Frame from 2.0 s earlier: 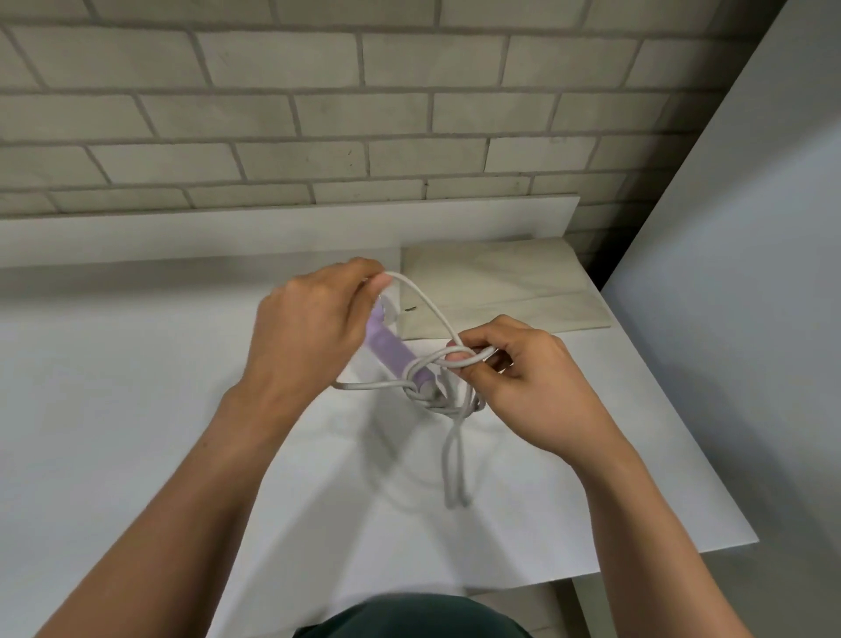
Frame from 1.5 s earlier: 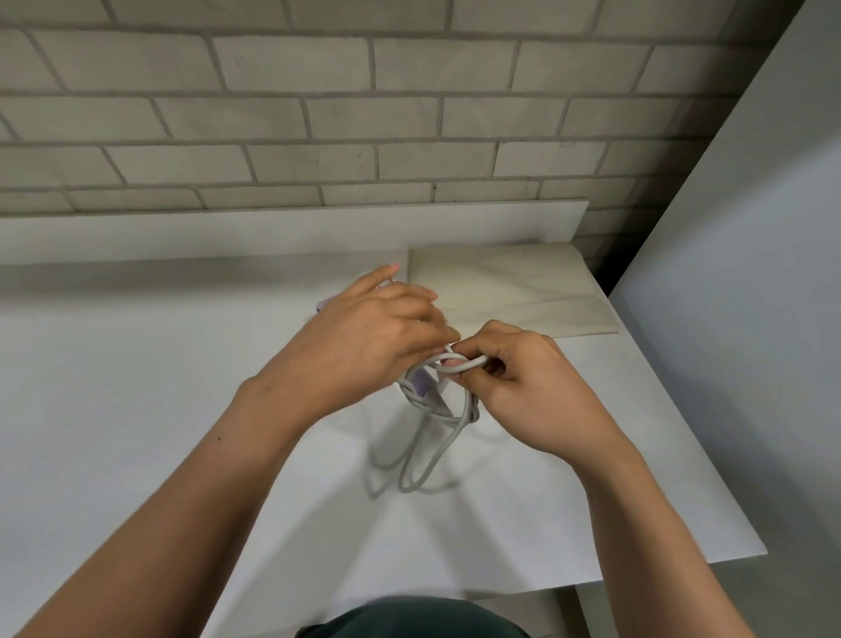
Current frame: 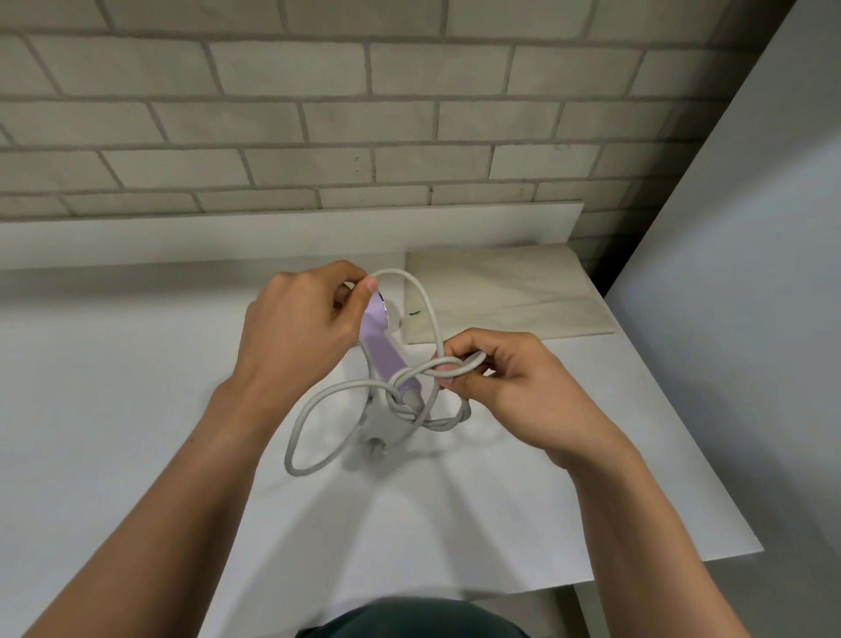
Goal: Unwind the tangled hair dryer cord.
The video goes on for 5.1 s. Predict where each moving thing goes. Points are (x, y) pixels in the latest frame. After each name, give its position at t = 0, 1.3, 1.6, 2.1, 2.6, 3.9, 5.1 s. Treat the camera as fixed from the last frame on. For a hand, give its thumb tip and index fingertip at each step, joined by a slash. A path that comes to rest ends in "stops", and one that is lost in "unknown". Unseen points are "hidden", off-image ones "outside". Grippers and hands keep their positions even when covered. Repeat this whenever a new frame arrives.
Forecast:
purple hair dryer with grey cord: (392, 366) (416, 370) (403, 350) (416, 355) (416, 358) (391, 373) (380, 365)
left hand: (369, 277)/(370, 278) (432, 320)/(425, 317) (380, 263)/(380, 265) (252, 294)/(269, 295) (312, 423)/(322, 436) (394, 384)/(423, 368) (403, 379)/(420, 350)
right hand: (441, 375)/(436, 379) (462, 366)/(447, 369) (463, 350)/(447, 300) (510, 333)/(497, 327) (502, 334)/(483, 326) (435, 385)/(413, 363) (423, 368)/(420, 329)

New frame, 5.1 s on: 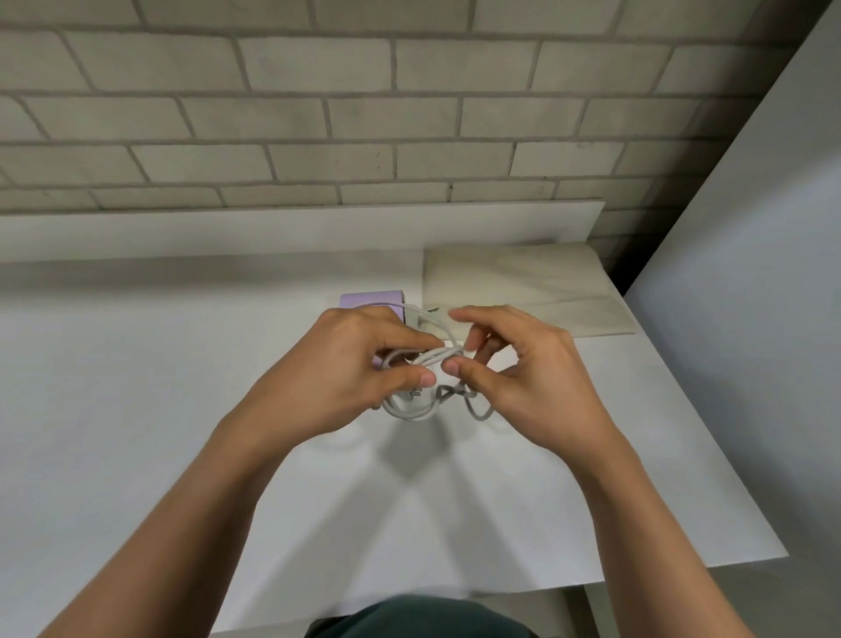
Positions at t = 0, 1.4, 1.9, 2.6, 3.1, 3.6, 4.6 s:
purple hair dryer with grey cord: (410, 360) (393, 364) (390, 353) (389, 352) (391, 351) (386, 358) (398, 355)
left hand: (434, 374)/(451, 345) (410, 326)/(419, 328) (378, 295)/(397, 269) (348, 278)/(347, 253) (386, 312)/(390, 299) (350, 301)/(356, 267) (397, 352)/(392, 363)
right hand: (451, 364)/(449, 325) (445, 347)/(434, 340) (446, 357)/(440, 346) (439, 358)/(434, 344) (435, 355)/(429, 334) (425, 362)/(417, 343) (449, 339)/(436, 357)

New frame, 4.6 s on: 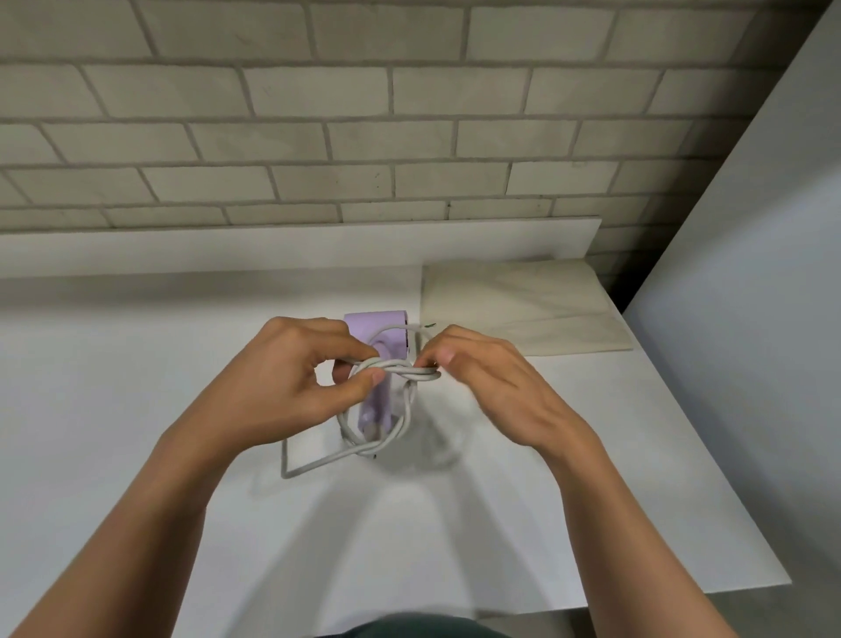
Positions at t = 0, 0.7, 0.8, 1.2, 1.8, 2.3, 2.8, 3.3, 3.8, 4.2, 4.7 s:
purple hair dryer with grey cord: (384, 371) (372, 368) (373, 368) (389, 375) (428, 410) (430, 380) (454, 393) (448, 387) (446, 371) (447, 392) (438, 378)
left hand: (380, 368)/(377, 379) (352, 350)/(344, 362) (353, 342)/(352, 351) (397, 348)/(373, 344) (471, 386)/(418, 388) (426, 322)/(440, 342) (480, 357)/(478, 366) (445, 359)/(462, 341) (458, 305)/(465, 306) (469, 351)/(488, 327) (439, 304)/(447, 281)
right hand: (434, 355)/(422, 374) (437, 364)/(424, 350) (432, 371)/(423, 357) (434, 369)/(449, 338) (482, 395)/(473, 375) (477, 383)/(473, 376) (496, 381)/(488, 377) (503, 392)/(499, 390) (506, 363)/(501, 357) (498, 376)/(487, 374) (506, 377)/(506, 384)

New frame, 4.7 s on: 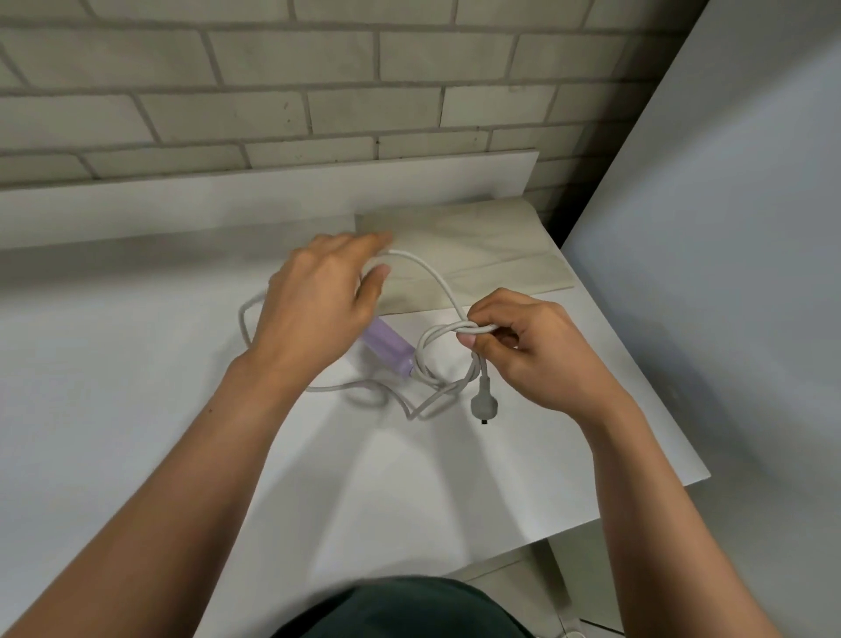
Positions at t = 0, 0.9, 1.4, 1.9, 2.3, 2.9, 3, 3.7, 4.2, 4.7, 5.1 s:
purple hair dryer with grey cord: (393, 349) (413, 369) (360, 352) (315, 352) (315, 355) (388, 347) (392, 346) (391, 351) (388, 343) (383, 324) (386, 318)
left hand: (386, 264)/(391, 236) (425, 340)/(445, 299) (364, 318)/(391, 304) (337, 297)/(361, 301) (317, 311)/(336, 311) (324, 440)/(324, 430) (340, 493)/(341, 487) (406, 407)/(396, 347) (426, 394)/(418, 338) (364, 403)/(407, 400) (359, 411)/(406, 350)
right hand: (467, 337)/(467, 345) (466, 348)/(458, 353) (426, 330)/(412, 330) (420, 342)/(400, 340) (436, 358)/(408, 355) (511, 325)/(489, 328) (511, 324)/(491, 326) (484, 343)/(452, 337) (459, 336)/(458, 282) (444, 369)/(434, 382) (459, 366)/(439, 359)

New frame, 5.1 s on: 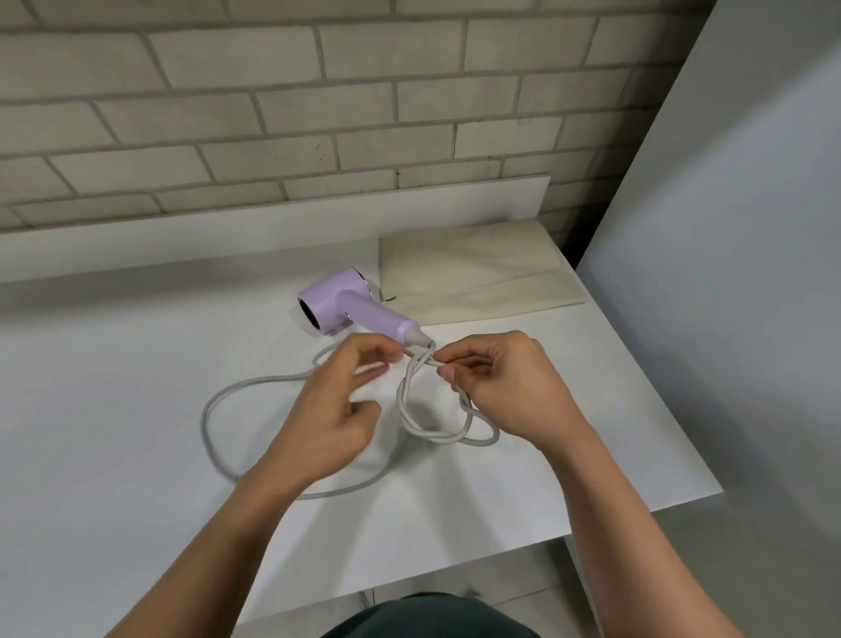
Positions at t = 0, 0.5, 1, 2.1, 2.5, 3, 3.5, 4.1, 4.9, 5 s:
purple hair dryer with grey cord: (389, 324) (393, 318) (389, 319) (390, 314) (400, 314) (397, 315) (409, 319) (397, 322) (415, 328) (417, 329)
left hand: (364, 404)/(403, 350) (388, 348)/(391, 341) (412, 353)/(417, 344) (388, 340)/(401, 364) (415, 327)/(421, 351) (387, 316)/(397, 336) (402, 305)/(403, 326) (377, 305)/(390, 329) (406, 298)/(413, 331) (410, 300)/(420, 329)
right hand: (454, 368)/(436, 361) (456, 348)/(445, 344) (429, 350)/(443, 351) (506, 286)/(501, 291) (456, 336)/(439, 280) (548, 252)/(544, 258) (434, 332)/(424, 303) (572, 229)/(580, 246) (537, 321)/(551, 279) (492, 322)/(493, 255)

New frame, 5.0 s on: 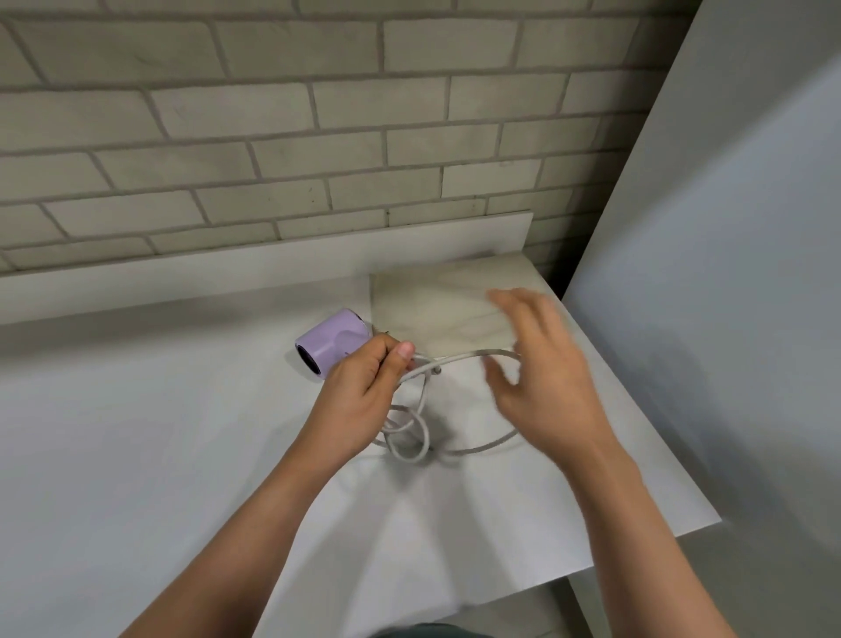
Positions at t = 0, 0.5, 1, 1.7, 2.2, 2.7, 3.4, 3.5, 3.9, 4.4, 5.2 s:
purple hair dryer with grey cord: (413, 368) (403, 363) (414, 372) (397, 379) (380, 390) (357, 389) (346, 373) (348, 375) (352, 373) (351, 373) (349, 398)
left hand: (405, 339)/(415, 368) (380, 339)/(392, 372) (405, 348)/(415, 372) (378, 347)/(398, 373) (388, 361)/(375, 353) (373, 388)/(367, 376) (333, 384)/(326, 360) (355, 393)/(349, 355) (361, 392)/(363, 348) (341, 368)/(344, 356) (356, 366)/(370, 358)
right hand: (486, 359)/(484, 295) (508, 299)/(497, 284) (423, 379)/(414, 355) (449, 367)/(434, 357) (481, 429)/(475, 422) (385, 415)/(374, 347) (403, 351)/(404, 350) (395, 350)/(399, 349) (402, 337)/(399, 335) (390, 337)/(385, 332) (374, 353)/(368, 368)

